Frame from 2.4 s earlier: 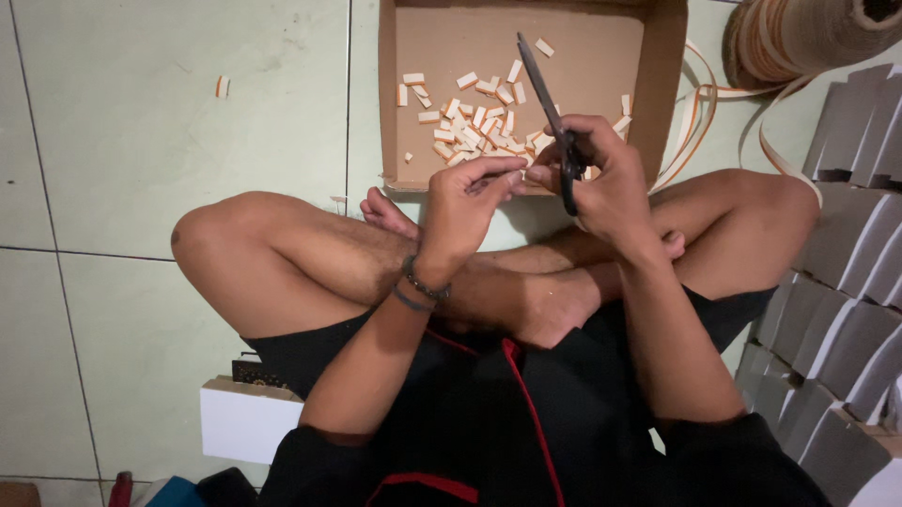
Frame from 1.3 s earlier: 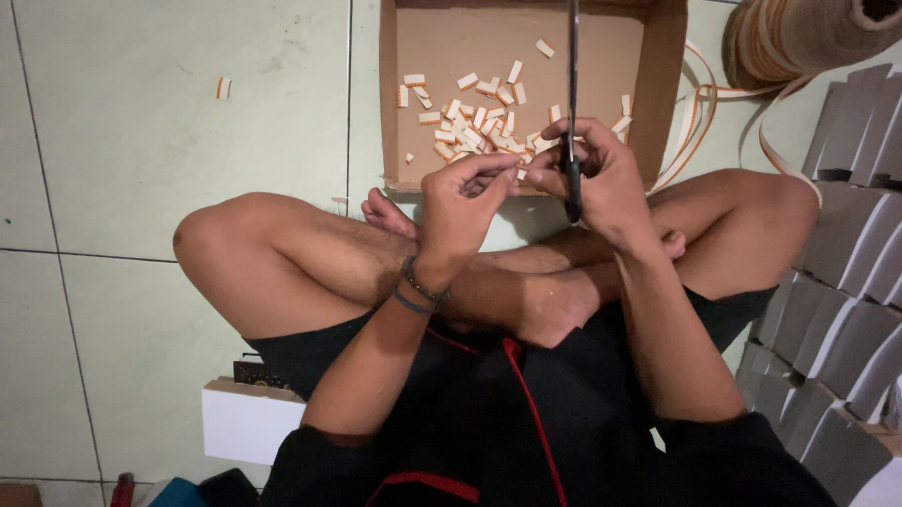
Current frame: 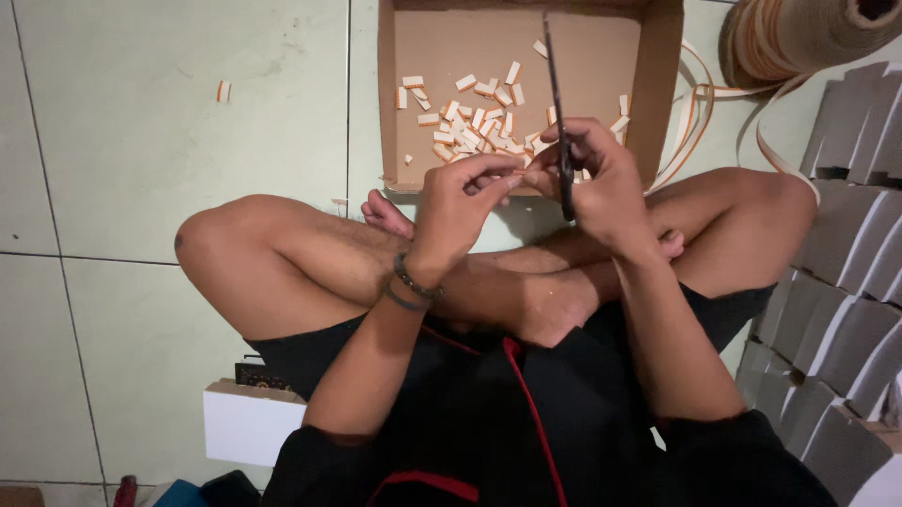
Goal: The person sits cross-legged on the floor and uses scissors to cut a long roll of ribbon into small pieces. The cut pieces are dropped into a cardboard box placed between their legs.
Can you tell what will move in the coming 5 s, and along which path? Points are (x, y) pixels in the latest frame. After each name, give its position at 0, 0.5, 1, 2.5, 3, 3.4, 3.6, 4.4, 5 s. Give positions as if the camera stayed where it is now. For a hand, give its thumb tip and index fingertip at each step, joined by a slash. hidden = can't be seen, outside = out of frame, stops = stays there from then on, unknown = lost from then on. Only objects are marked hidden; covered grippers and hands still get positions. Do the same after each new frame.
black-handled scissors: (562, 135) (689, 100) (721, 105) (504, 191) (507, 192) (519, 195) (595, 110) (550, 112) (551, 106)
long white ribbon with orange edge: (533, 169) (564, 193) (577, 169) (556, 143) (556, 152) (588, 123) (569, 107) (518, 151) (517, 156)
left hand: (517, 180)/(520, 160) (499, 172)/(506, 167) (489, 164)/(494, 160) (481, 143)/(484, 128) (485, 151)/(490, 136) (468, 142)/(470, 114) (464, 144)/(474, 132) (487, 140)/(486, 129) (504, 151)/(500, 132)
right hand: (524, 182)/(543, 136) (679, 149)/(697, 111) (660, 136)/(679, 100) (493, 214)/(477, 191) (492, 210)/(482, 192) (497, 217)/(500, 192) (559, 149)/(583, 112) (531, 157)/(538, 111) (513, 148)/(533, 105)

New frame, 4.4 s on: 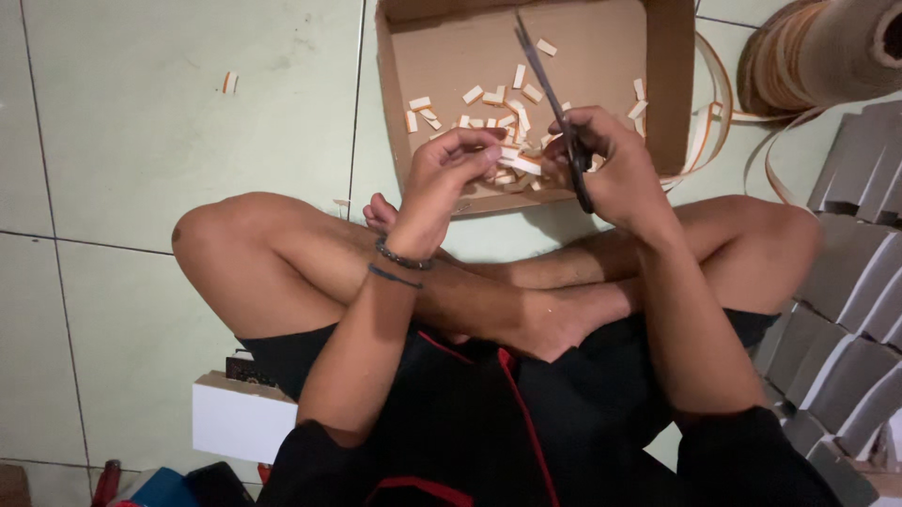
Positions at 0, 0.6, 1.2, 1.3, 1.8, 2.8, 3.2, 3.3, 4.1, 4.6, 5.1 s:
left hand: (499, 151)/(498, 139) (516, 163)/(513, 143) (514, 163)/(518, 151) (514, 163)/(518, 150) (515, 166)/(517, 151) (515, 170)/(516, 160) (512, 169)/(514, 156) (509, 170)/(511, 157) (515, 167)/(514, 149) (518, 169)/(520, 158) (509, 163)/(514, 156)
right hand: (542, 171)/(553, 124) (525, 162)/(549, 120) (530, 167)/(551, 123) (530, 162)/(554, 120) (521, 163)/(549, 116) (521, 163)/(549, 115) (525, 168)/(546, 118) (526, 173)/(544, 124) (528, 172)/(548, 125) (521, 175)/(543, 130) (537, 156)/(568, 105)

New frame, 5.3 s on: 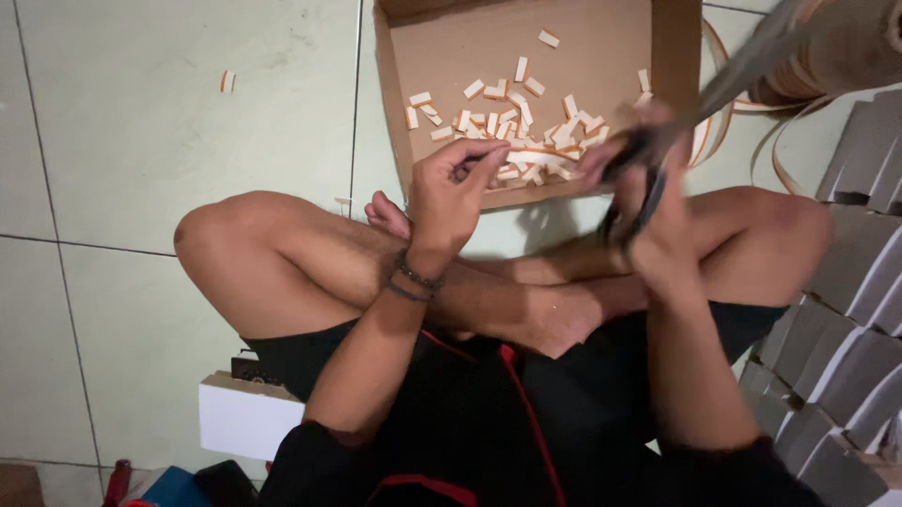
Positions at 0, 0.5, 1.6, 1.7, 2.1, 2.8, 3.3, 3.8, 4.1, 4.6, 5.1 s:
black-handled scissors: (667, 134) (523, 237) (516, 198) (517, 198) (518, 199) (519, 199) (547, 188) (559, 83) (581, 77) (553, 122) (552, 125)
long white ribbon with orange edge: (550, 159) (551, 123) (578, 144) (577, 144) (579, 147) (575, 149) (618, 148) (654, 151) (549, 106) (528, 159) (526, 160)
left hand: (503, 152)/(505, 143) (472, 125)/(476, 114) (501, 140)/(504, 131) (501, 141)/(505, 132) (505, 143)/(505, 134) (508, 149)/(508, 138) (499, 151)/(504, 141) (488, 144)/(487, 134) (493, 149)/(496, 148) (505, 151)/(502, 142) (507, 160)/(504, 146)
right hand: (603, 186)/(610, 143) (523, 257)/(490, 250) (495, 220)/(486, 185) (494, 220)/(487, 184) (499, 222)/(488, 188) (512, 222)/(488, 191) (515, 202)/(521, 174) (576, 129)/(576, 82) (567, 112)/(580, 82) (537, 165)/(542, 120) (533, 165)/(541, 125)

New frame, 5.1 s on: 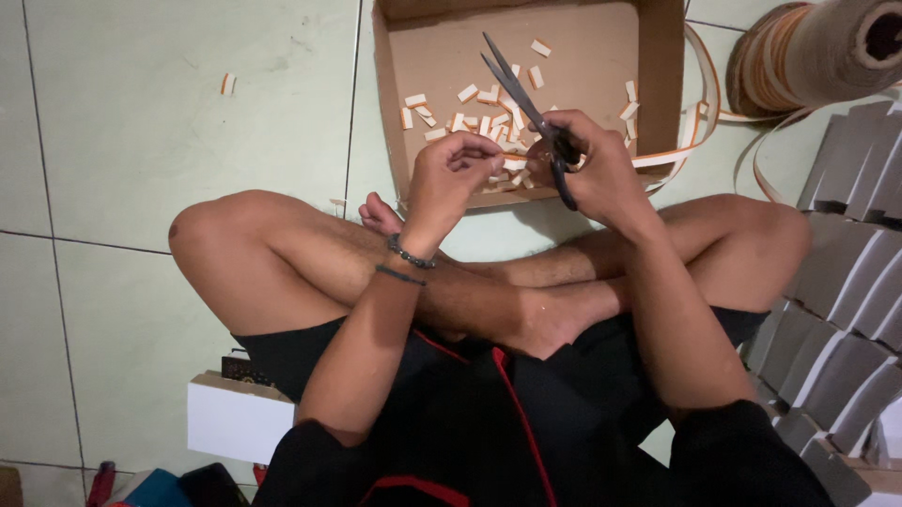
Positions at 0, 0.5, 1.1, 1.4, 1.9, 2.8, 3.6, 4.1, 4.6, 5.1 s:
black-handled scissors: (544, 128) (554, 122) (550, 124) (657, 114) (536, 254) (505, 193) (506, 191) (506, 193) (529, 191) (542, 104)
long white ribbon with orange edge: (519, 162) (520, 156) (518, 158) (550, 159) (572, 130) (578, 134) (580, 138) (574, 142) (588, 140) (645, 141)
left hand: (501, 161)/(498, 149) (505, 158)/(507, 145) (508, 159)/(512, 153) (502, 148)/(505, 146) (475, 131)/(478, 124) (484, 136)/(484, 127) (490, 142)/(491, 134) (489, 141)/(490, 134) (489, 139)/(490, 128) (490, 146)/(488, 147)
right hand: (526, 167)/(533, 128) (521, 165)/(537, 120) (522, 166)/(536, 125) (607, 140)/(618, 81) (540, 257)/(502, 281) (488, 207)/(479, 189) (489, 208)/(480, 186) (490, 214)/(482, 199) (504, 206)/(508, 184) (566, 148)/(559, 107)

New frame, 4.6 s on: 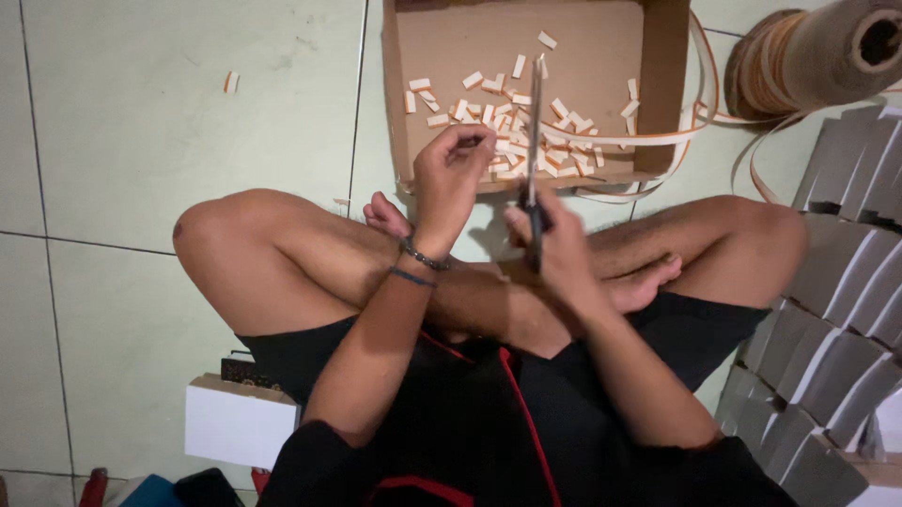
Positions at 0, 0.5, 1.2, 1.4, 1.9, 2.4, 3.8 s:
black-handled scissors: (533, 190) (544, 104) (537, 117) (548, 118) (567, 123) (558, 124) (546, 261)
long white ribbon with orange edge: (592, 139) (646, 141) (643, 153) (646, 155) (528, 154) (520, 153) (581, 135)
left hand: (494, 138)/(495, 128) (494, 146)/(491, 146) (494, 150)/(496, 139) (499, 152)/(501, 140) (507, 158)/(509, 138) (509, 153)/(511, 144) (493, 133)/(496, 131)
right hand: (509, 204)/(512, 183) (568, 148)/(561, 107) (555, 153)/(558, 115) (550, 146)/(554, 113) (538, 160)/(547, 119) (523, 163)/(537, 117) (553, 268)/(512, 269)

